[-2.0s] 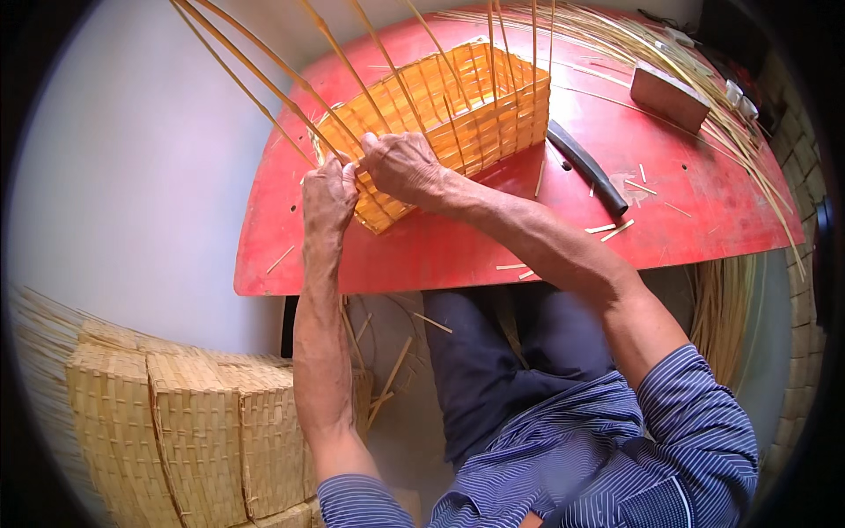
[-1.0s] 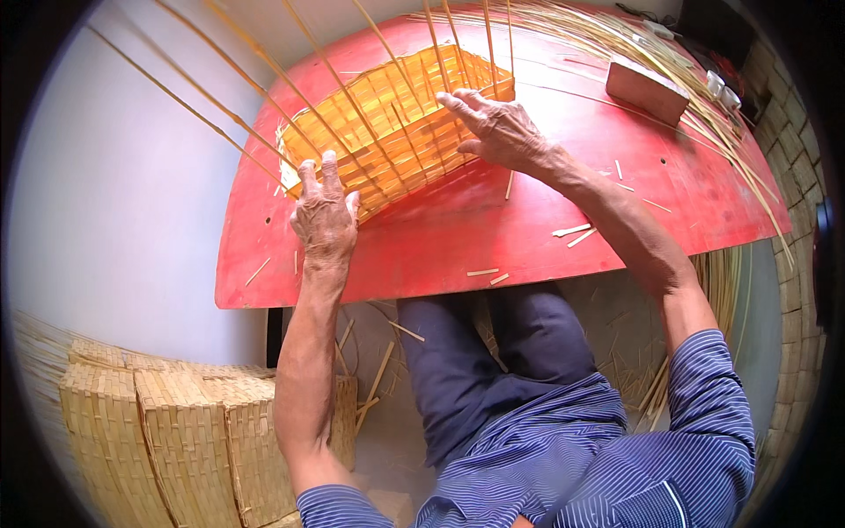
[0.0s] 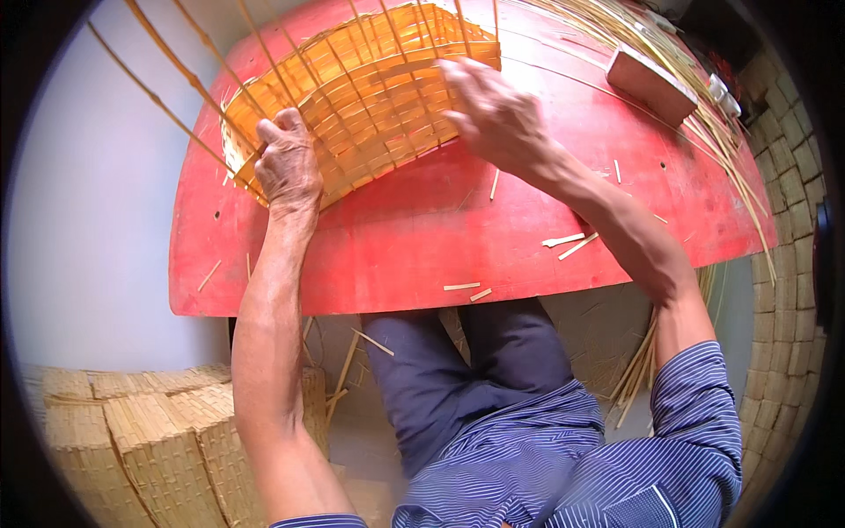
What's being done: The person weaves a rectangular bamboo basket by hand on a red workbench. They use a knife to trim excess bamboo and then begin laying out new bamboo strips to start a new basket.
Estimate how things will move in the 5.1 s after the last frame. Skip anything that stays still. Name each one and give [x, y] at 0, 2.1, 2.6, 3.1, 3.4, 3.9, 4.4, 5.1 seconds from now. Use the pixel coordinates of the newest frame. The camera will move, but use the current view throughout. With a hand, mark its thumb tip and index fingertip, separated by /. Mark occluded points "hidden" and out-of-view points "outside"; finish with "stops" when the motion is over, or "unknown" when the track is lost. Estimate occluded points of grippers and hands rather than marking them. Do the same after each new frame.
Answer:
dark broad-bladed knife: hidden [430, 99] [477, 102] [440, 106] [443, 108] [423, 95] [483, 70] [463, 68]
left hand: [286, 145]/[279, 121] [290, 153]/[286, 125] [294, 145]/[286, 122] [293, 128]/[288, 108] [294, 131]/[290, 113] [292, 123]/[286, 110] stops
right hand: [452, 105]/[447, 66] [456, 102]/[472, 101] [507, 85]/[516, 90] [470, 96]/[477, 96] [476, 97]/[484, 96] [455, 88]/[467, 86] [517, 67]/[523, 72] [484, 72]/[501, 72]

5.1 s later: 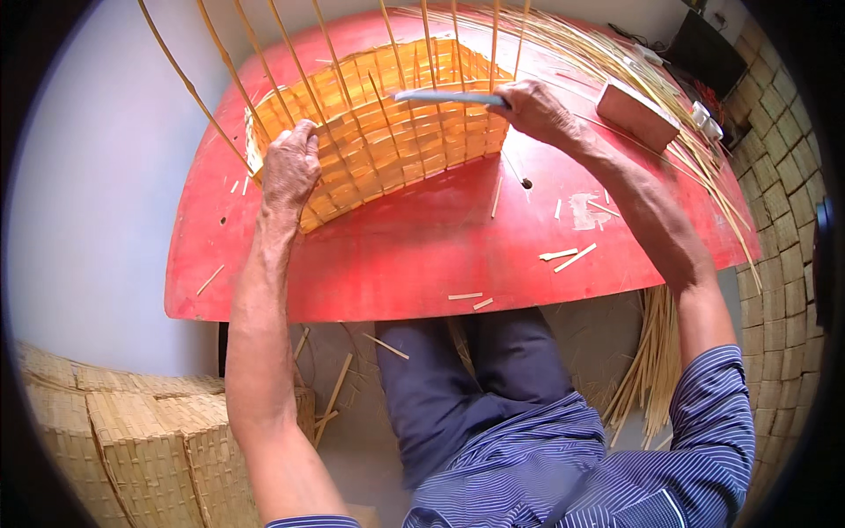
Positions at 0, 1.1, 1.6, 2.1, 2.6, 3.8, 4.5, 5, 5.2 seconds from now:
rectangular woven bamboo basket: [376, 128] [382, 125] [391, 118] [397, 119] [394, 121] [391, 120] [401, 116] [392, 116] [394, 116]
dark broad-bladed knife: [478, 99] [512, 87] [552, 127] [554, 125] [553, 115] [595, 186] [606, 193] stops
left hand: [316, 136]/[314, 130] [316, 159]/[313, 134] [402, 123]/[387, 86] [407, 125]/[394, 129] [406, 119]/[396, 118] [403, 126]/[401, 109] [407, 120]/[400, 109] stops
right hand: [489, 106]/[504, 107] [520, 97]/[530, 96] [558, 134]/[565, 134] [557, 132]/[564, 137] [558, 117]/[561, 117] [584, 195]/[601, 192] [497, 83]/[506, 80] [486, 84]/[494, 86] [491, 78]/[507, 80]

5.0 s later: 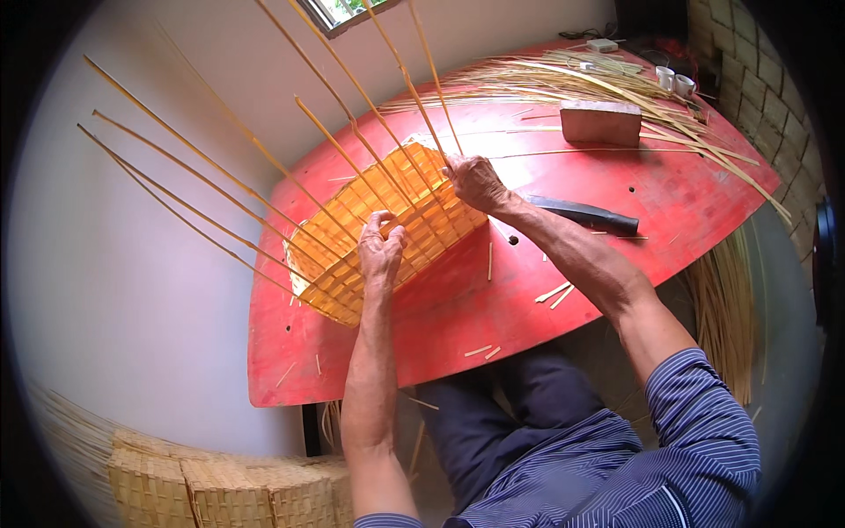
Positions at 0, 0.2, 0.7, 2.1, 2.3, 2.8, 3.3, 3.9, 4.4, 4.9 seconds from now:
rectangular woven bamboo basket: [383, 227] [382, 228] [372, 245] [351, 303] [345, 330] [341, 347] [353, 350] [388, 512] outside outside
left hand: [400, 228]/[394, 218] [399, 229]/[394, 218] [409, 230]/[400, 219] [287, 332]/[276, 313] [298, 390]/[292, 386] [346, 431]/[341, 423] [348, 437]/[340, 432] outside [504, 527]/[518, 515] outside/[460, 520]
right hand: [444, 172]/[452, 169] [440, 171]/[454, 165] [436, 189]/[442, 193] [443, 198]/[450, 201] [404, 304]/[414, 313] [377, 165]/[379, 169] [401, 187]/[396, 195] [358, 435]/[370, 431] [443, 472]/[444, 461] [449, 436]/[447, 427]

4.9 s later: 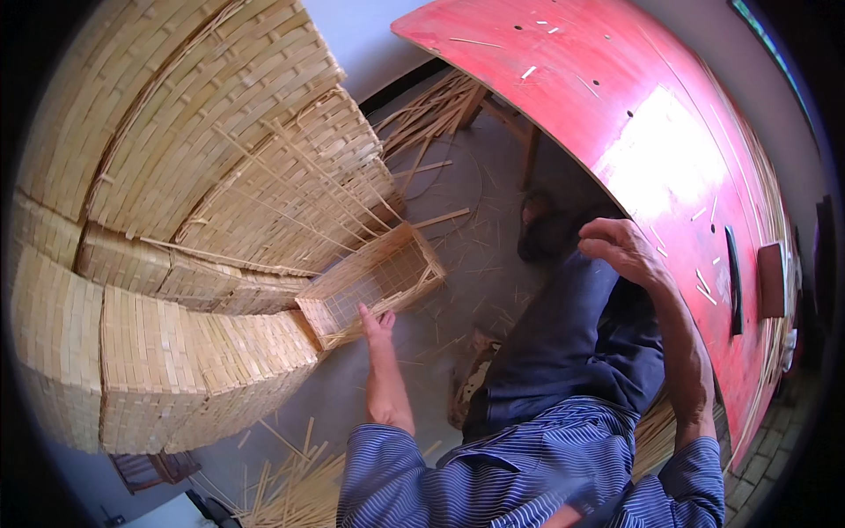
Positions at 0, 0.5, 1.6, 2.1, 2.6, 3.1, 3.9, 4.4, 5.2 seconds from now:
dark broad-bladed knife: [734, 280] [734, 280] [731, 270] [726, 248] [724, 237] stops
bundle of thin bamboo strips: hidden hidden hidden [749, 189] [749, 189] [720, 157] [649, 186] stops
left hand: [358, 304]/[369, 307] [342, 315]/[358, 318] [429, 285]/[420, 290] [463, 282]/[451, 284] [616, 262]/[606, 270] [668, 190]/[660, 206] stops
right hand: [590, 246]/[584, 238] [606, 263]/[602, 262] [714, 297]/[732, 295] [717, 273]/[726, 275] [786, 294]/[791, 287] [741, 168]/[748, 170] [732, 156]/[737, 161] [743, 180]/[744, 184] [783, 248]/[782, 249]

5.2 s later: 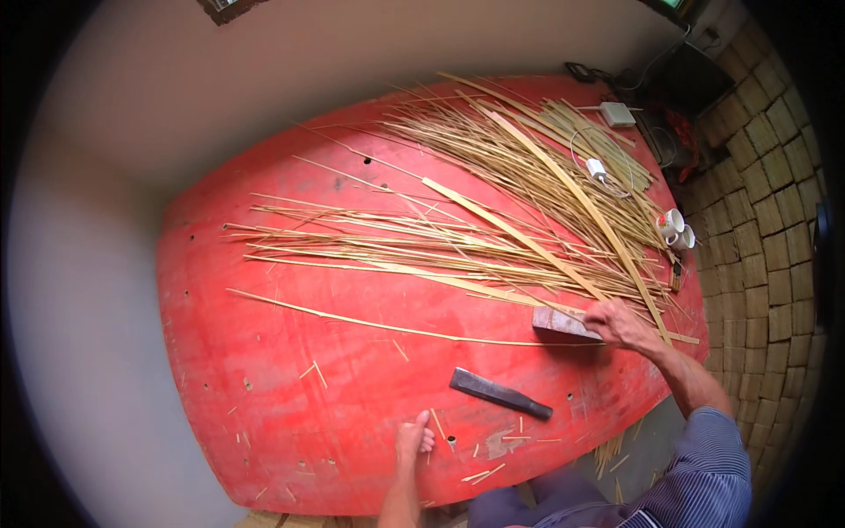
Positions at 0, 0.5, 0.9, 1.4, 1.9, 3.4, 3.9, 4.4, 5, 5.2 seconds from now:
wide flat bamboo strip: [548, 257] [548, 257] [548, 257] [548, 257] [540, 266] [581, 221] stops
wide flat bamboo strip: [518, 298] [518, 298] [518, 298] [518, 298] [518, 298] [518, 298] [548, 309] [554, 282] [558, 186] hidden
long curved wide bamboo strip: [588, 205] [588, 205] [588, 205] [588, 205] [588, 205] [588, 205] [588, 205] [588, 205] [605, 232] [607, 219]
single thin bamboo strip: hidden hidden [507, 304] [495, 313] [429, 311] [478, 322] [484, 322] [465, 343] [466, 338] [461, 337]
left hand: [424, 413]/[429, 436] [419, 409]/[426, 430] [435, 391]/[440, 403] [502, 289]/[507, 285] [464, 303]/[471, 307] [488, 317]/[491, 316] [495, 319]/[496, 322] [487, 346]/[485, 344] [487, 340]/[485, 340] [482, 337]/[482, 338]
right hand: [591, 328]/[592, 324] [637, 292]/[635, 290] [638, 291]/[636, 288] [593, 288]/[593, 285] [509, 262]/[517, 248] [602, 293]/[604, 292] [603, 324]/[607, 317] [629, 280]/[629, 279] [603, 234]/[606, 221] [549, 269]/[549, 240]

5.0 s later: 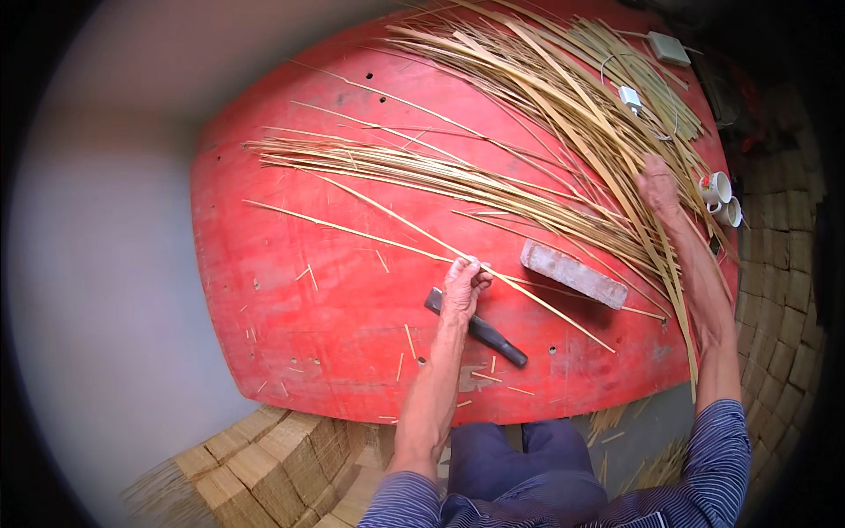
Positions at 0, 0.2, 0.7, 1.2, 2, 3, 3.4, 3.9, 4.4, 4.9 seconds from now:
reddish-gray brick: [573, 276] [573, 276] [573, 276] [573, 276] [573, 276] [573, 276] [573, 276] [573, 276] [573, 276] [584, 242]
bundle of thin bamboo strips: [462, 182] [462, 182] [465, 194] [460, 196] [552, 138] [787, 419] [583, 336] [471, 273] [476, 240] [476, 225]
single thin bamboo strip: [465, 256] [462, 254] [472, 205] [458, 214] hidden hidden hidden hidden hidden hidden
left hand: [475, 262]/[474, 262] [473, 259]/[473, 259] [469, 198]/[476, 202] [458, 199]/[459, 201] [567, 57]/[595, 75] unknown
right hand: [636, 174]/[642, 160] [559, 199]/[563, 166] [511, 221]/[515, 208] [508, 217]/[505, 217] [629, 227]/[626, 202] [674, 364]/[681, 368] [632, 364]/[638, 360] [601, 324]/[606, 318] [597, 299]/[605, 302] [577, 283]/[590, 257]

